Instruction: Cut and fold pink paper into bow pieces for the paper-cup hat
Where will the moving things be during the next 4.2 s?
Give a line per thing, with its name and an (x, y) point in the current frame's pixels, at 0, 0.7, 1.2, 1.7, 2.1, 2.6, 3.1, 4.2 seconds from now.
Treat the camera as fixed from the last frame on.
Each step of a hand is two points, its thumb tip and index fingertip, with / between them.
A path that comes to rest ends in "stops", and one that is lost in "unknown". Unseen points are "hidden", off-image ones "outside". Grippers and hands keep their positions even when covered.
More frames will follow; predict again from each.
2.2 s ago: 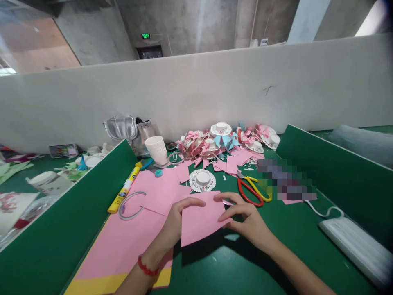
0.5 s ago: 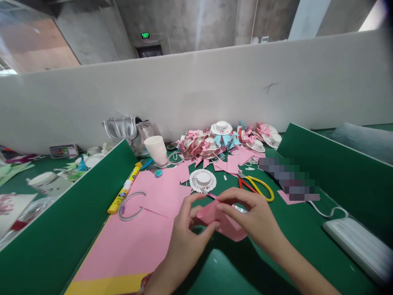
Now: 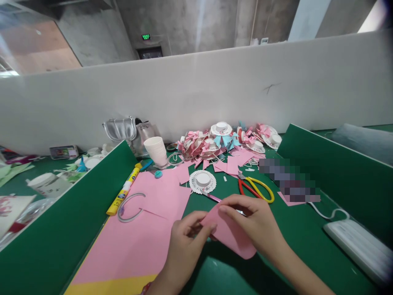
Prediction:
small pink paper sheet: (227, 230) (227, 230) (226, 232) (204, 220) (205, 217) (210, 207) (197, 211) (211, 226)
left hand: (215, 224)/(218, 223) (214, 223)/(218, 224) (214, 220)/(214, 224) (203, 201)/(206, 203) (207, 203)/(200, 213) (201, 200)/(198, 212) (203, 203)/(197, 217) (214, 211)/(211, 222)
right hand: (221, 207)/(217, 212) (221, 207)/(217, 212) (221, 206)/(218, 213) (215, 204)/(218, 212) (219, 200)/(221, 206) (226, 193)/(227, 200) (212, 236)/(208, 237) (218, 202)/(219, 209)

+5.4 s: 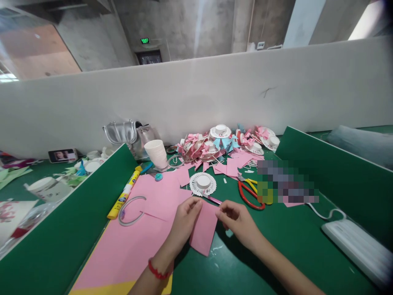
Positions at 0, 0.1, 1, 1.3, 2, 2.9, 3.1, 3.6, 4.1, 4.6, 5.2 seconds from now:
small pink paper sheet: (204, 228) (204, 228) (205, 221) (205, 215) (211, 212) (214, 228) (203, 218) (214, 219) (211, 214) (207, 219) (218, 210)
left hand: (204, 201)/(205, 206) (203, 202)/(205, 208) (209, 209)/(194, 221) (202, 204)/(186, 220) (207, 208)/(200, 218) (208, 221)/(213, 225) (198, 212)/(202, 216) (197, 214)/(200, 218) (206, 204)/(200, 219) (202, 204)/(202, 210) (217, 212)/(224, 201)
right hand: (215, 211)/(220, 219) (214, 212)/(219, 220) (219, 207)/(223, 214) (215, 210)/(216, 216) (215, 209)/(220, 217) (221, 220)/(218, 222) (228, 208)/(227, 209) (221, 208)/(225, 215) (210, 243)/(211, 243) (212, 217)/(217, 226) (212, 219)/(222, 223)

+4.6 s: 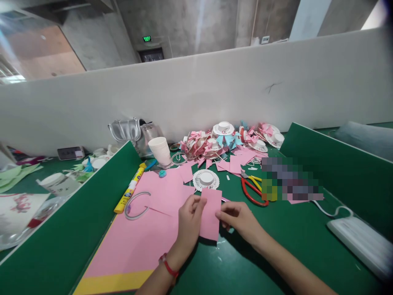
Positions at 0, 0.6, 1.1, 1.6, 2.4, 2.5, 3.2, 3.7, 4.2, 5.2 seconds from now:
small pink paper sheet: (210, 214) (221, 205) (222, 205) (217, 219) (217, 219) (217, 219) (213, 206) (218, 196) (218, 199) (218, 206)
left hand: (205, 200)/(205, 205) (220, 207)/(226, 197) (220, 210)/(225, 198) (220, 212)/(228, 198) (222, 213)/(228, 201) (221, 212)/(228, 202) (207, 202)/(208, 195) (202, 211)/(208, 189) (214, 206)/(216, 206) (220, 210)/(218, 204)
right hand: (214, 212)/(220, 221) (215, 214)/(225, 217) (217, 208)/(226, 216) (218, 209)/(228, 217) (218, 208)/(226, 217) (218, 208)/(226, 217) (229, 201)/(226, 197) (223, 204)/(220, 204) (222, 206)/(223, 202) (226, 206)/(236, 214)

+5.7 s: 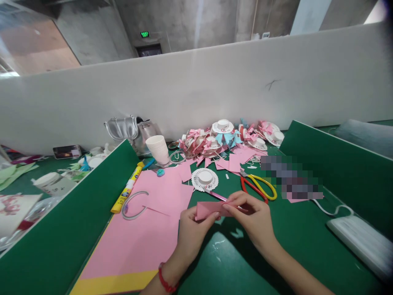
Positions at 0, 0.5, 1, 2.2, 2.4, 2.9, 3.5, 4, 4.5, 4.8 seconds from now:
left hand: (218, 213)/(215, 223) (218, 215)/(220, 210) (215, 207)/(215, 212) (213, 207)/(212, 214) (213, 206)/(212, 214) (214, 206)/(213, 210) (222, 208)/(222, 206) (222, 206)/(222, 213) stops
right hand: (225, 205)/(231, 211) (223, 206)/(224, 202) (223, 204)/(224, 207) unknown

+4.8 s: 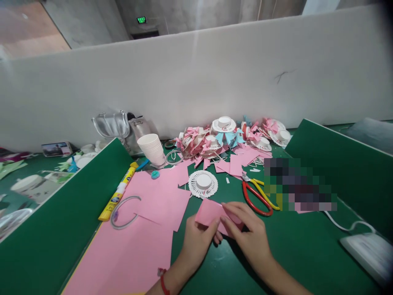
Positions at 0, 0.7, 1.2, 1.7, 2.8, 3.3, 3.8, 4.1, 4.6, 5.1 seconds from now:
small pink paper sheet: (216, 217) (212, 219) (217, 224) (219, 222) (224, 228) (226, 229) (230, 235) stops
left hand: (221, 217)/(221, 233) (220, 219)/(223, 228) (221, 223)/(224, 231) (218, 222)/(217, 234) (221, 225)/(223, 234) (224, 231)/(228, 236) (225, 230)/(230, 249) (226, 230)/(230, 252) (226, 232)/(234, 247) (225, 230)/(231, 247)
right hand: (225, 217)/(220, 207) (228, 221)/(219, 211) (227, 220)/(223, 220) (227, 219)/(226, 225) (230, 221)/(223, 217) (229, 224)/(226, 228) (230, 226)/(236, 234) (230, 226)/(238, 234) (228, 226)/(234, 227) (229, 224)/(233, 229)

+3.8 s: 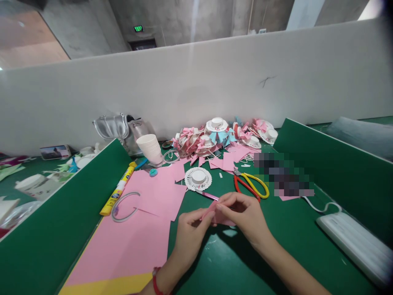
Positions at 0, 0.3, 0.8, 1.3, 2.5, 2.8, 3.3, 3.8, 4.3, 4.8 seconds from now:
small pink paper sheet: (218, 214) (218, 215) (219, 215) (220, 216) (207, 221) (205, 217) (208, 214) stops
left hand: (215, 210)/(219, 227) (215, 211)/(219, 229) (215, 212)/(222, 225) (214, 212)/(220, 226) (207, 205)/(208, 209) (204, 204)/(198, 215) (202, 203)/(203, 208) (203, 204)/(203, 211) stops
right hand: (218, 206)/(223, 212) (218, 206)/(225, 212) (217, 207)/(222, 207) (217, 206)/(221, 209) (217, 203)/(218, 205) (218, 201)/(219, 203) (222, 199)/(222, 201) (273, 174)/(267, 168) (294, 173)/(287, 164) (284, 189)/(301, 174)

